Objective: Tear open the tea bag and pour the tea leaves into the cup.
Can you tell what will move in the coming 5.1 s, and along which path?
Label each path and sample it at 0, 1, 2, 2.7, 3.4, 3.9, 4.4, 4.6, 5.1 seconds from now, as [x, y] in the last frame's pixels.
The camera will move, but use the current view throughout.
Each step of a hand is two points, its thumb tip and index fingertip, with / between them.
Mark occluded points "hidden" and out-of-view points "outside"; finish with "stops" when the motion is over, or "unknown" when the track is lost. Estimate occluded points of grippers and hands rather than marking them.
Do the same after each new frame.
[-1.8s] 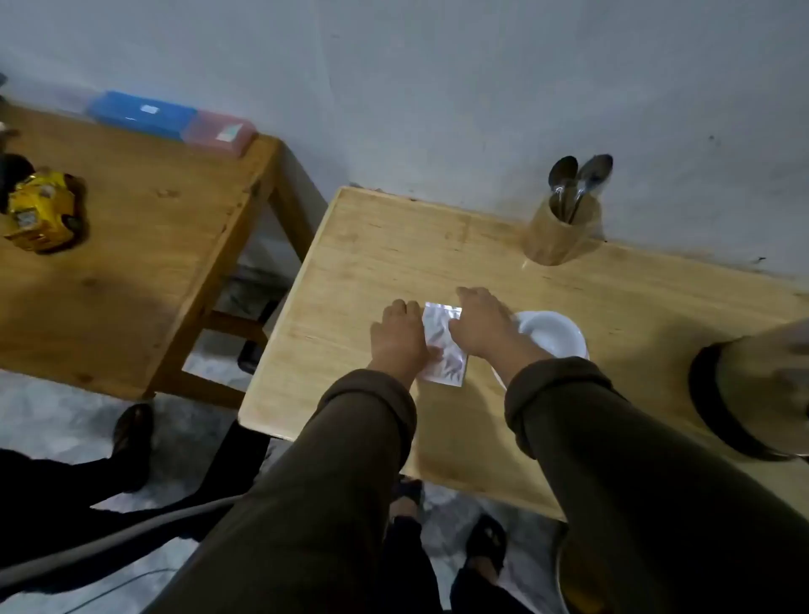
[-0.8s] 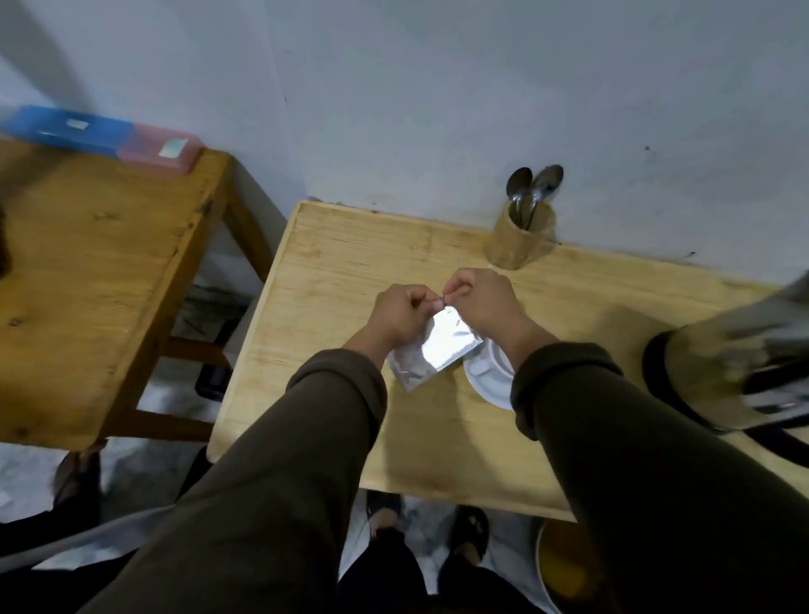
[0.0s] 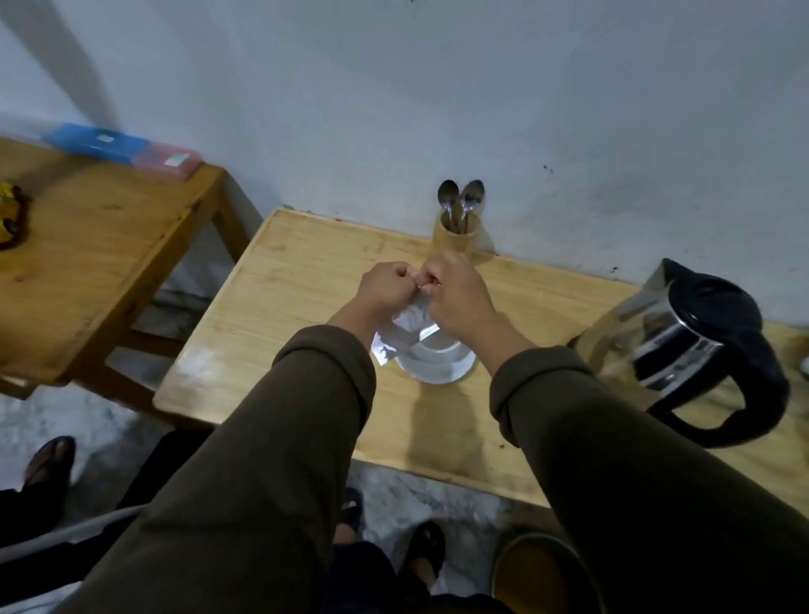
silver foil tea packet: [402, 323] [426, 333] [430, 345] [432, 325] [432, 317] [439, 305] [441, 304] [443, 302] [447, 301]
left hand: [412, 277]/[422, 287] [416, 283]/[415, 291] [414, 301]/[410, 309] [422, 304]/[417, 313] [404, 282]/[421, 303] [397, 302]/[420, 297] [441, 314]/[430, 300] [440, 309]/[434, 298] [452, 310]/[445, 303]
right hand: [432, 288]/[428, 291] [477, 317]/[479, 320] [458, 366]/[445, 340] [458, 336]/[456, 334] [458, 324]/[457, 327] [464, 313]/[466, 320] [460, 310]/[463, 315] [456, 313]/[462, 317] [467, 303]/[474, 316]

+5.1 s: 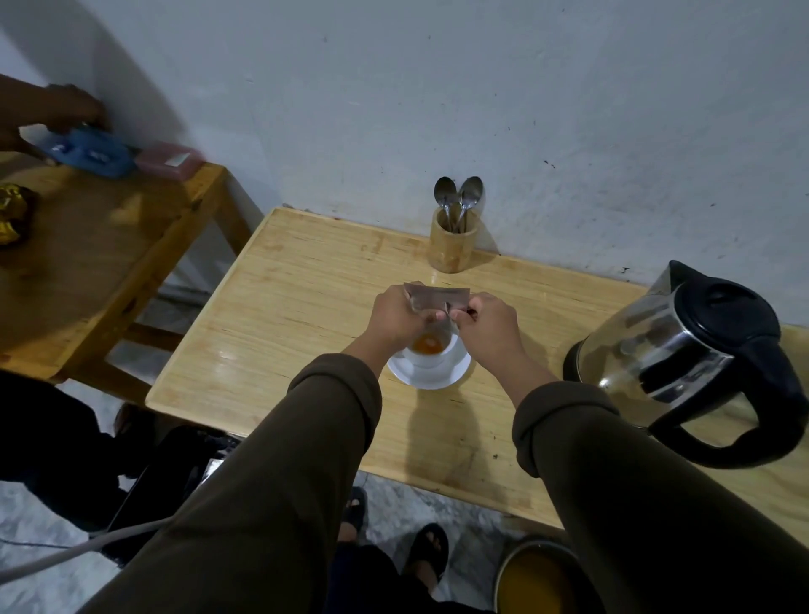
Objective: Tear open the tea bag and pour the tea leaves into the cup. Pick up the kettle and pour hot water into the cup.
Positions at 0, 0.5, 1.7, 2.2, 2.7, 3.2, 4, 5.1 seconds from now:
silver foil tea packet: [437, 304] [433, 303] [431, 318] [399, 325] [341, 330] [342, 333] stops
steel kettle with black handle: [680, 363] [680, 363] [680, 363] [680, 363] [680, 363] [680, 363] [680, 363] [639, 336]
left hand: [443, 314]/[436, 306] [431, 309]/[429, 299] [399, 315]/[413, 307] [359, 307]/[361, 310] [305, 351]/[308, 340] [304, 358]/[318, 369] [414, 403]/[407, 371] [438, 387]/[412, 364]
right hand: [458, 306]/[465, 321] [447, 315]/[453, 321] [454, 311]/[449, 345] [410, 337]/[414, 338] [339, 367]/[351, 353] [326, 365]/[341, 363] [483, 347]/[479, 324] [740, 418]/[758, 398]

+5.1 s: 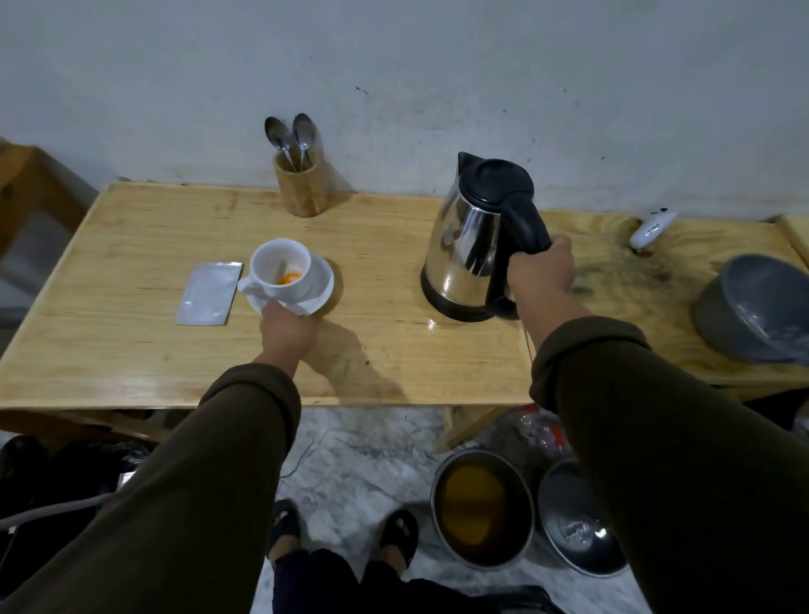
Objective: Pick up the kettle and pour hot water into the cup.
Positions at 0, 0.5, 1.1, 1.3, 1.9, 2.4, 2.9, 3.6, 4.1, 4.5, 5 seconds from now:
steel kettle with black handle: [480, 239] [455, 231] [398, 259] stops
left hand: [303, 314]/[279, 302] [282, 302]/[231, 275] [273, 302]/[233, 271] stops
right hand: [520, 264]/[531, 246] [486, 214]/[493, 192] [373, 188]/[371, 169] [364, 188]/[360, 164] [337, 191]/[334, 169] [340, 190]/[339, 166] [345, 189]/[343, 163] stops

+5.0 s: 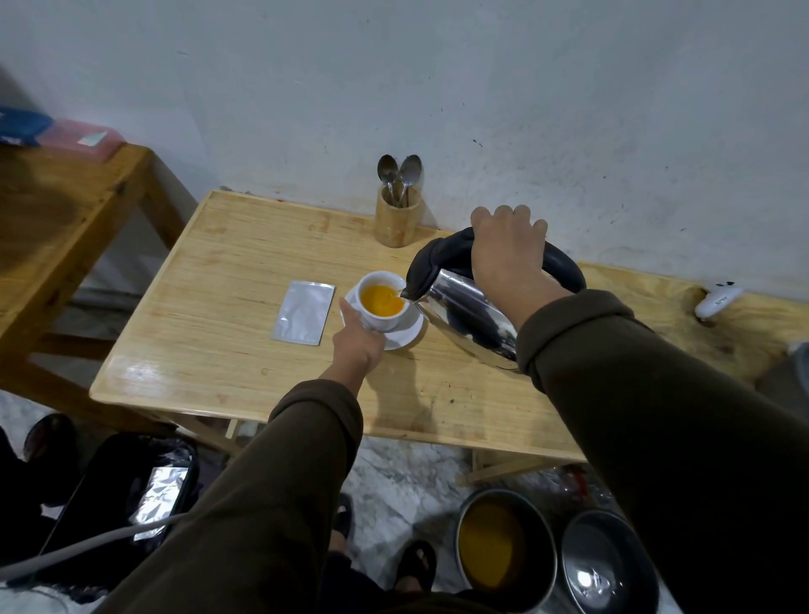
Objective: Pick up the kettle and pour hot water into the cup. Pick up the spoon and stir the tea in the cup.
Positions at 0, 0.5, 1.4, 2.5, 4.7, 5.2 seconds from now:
steel kettle with black handle: [484, 301] [491, 306] [587, 303] [582, 301] [594, 298] [594, 298]
left hand: [376, 333]/[339, 296] [380, 336]/[339, 303] [388, 352]/[376, 347] [397, 347]/[371, 327] [358, 305]/[357, 311] [357, 306]/[356, 313]
right hand: [487, 243]/[487, 218] [525, 253]/[522, 230] [653, 327]/[662, 308] [633, 336]/[662, 326] [405, 168]/[404, 190] [396, 184]/[398, 188]

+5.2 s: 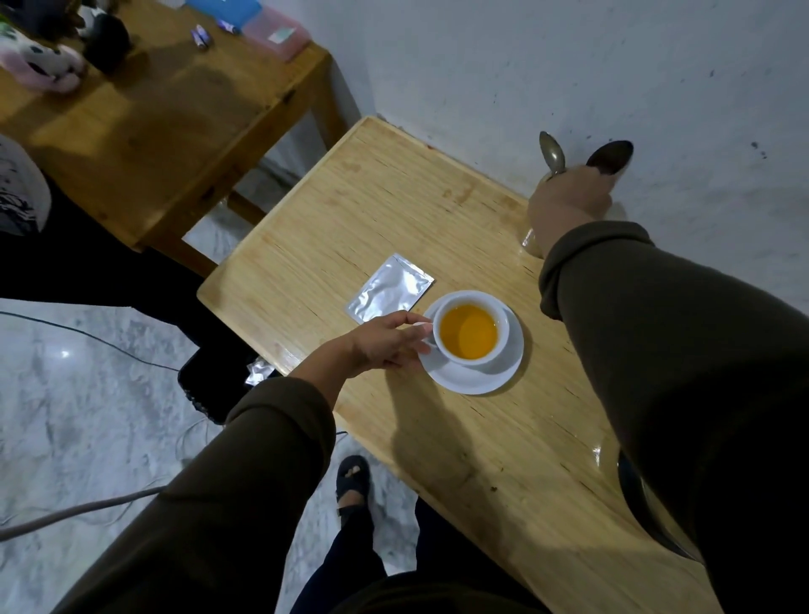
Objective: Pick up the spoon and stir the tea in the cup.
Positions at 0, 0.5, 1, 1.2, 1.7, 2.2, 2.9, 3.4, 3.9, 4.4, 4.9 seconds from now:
metal spoon: [559, 187] [591, 114] [525, 296] [502, 326] [494, 342] [491, 327] [474, 330] [486, 320] [492, 319] [489, 325] [471, 323]
right hand: [572, 176]/[576, 178] [602, 111]/[598, 110] [523, 280]/[522, 269] [498, 313]/[487, 310] [481, 329]/[480, 346] [500, 321]/[494, 326] [479, 317]/[473, 337] [488, 312]/[481, 320] [495, 309]/[491, 315] [493, 312]/[490, 321] [473, 308]/[475, 322]

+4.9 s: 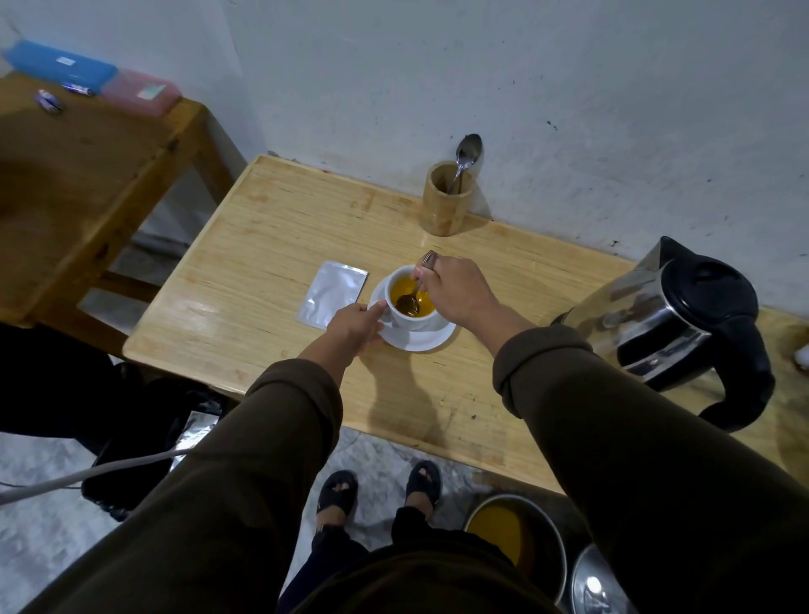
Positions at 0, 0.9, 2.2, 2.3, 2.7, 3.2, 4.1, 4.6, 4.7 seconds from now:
metal spoon: [420, 280] [427, 273] [428, 277] [424, 279] [429, 291] [429, 321] [464, 346] [472, 355] [472, 352]
right hand: [420, 265]/[421, 280] [426, 265]/[424, 272] [427, 270]/[418, 271] [423, 272]/[413, 275] [428, 285]/[424, 293] [419, 339]/[431, 330] [459, 379]/[459, 373] [467, 378]/[468, 373] [467, 374]/[468, 370]

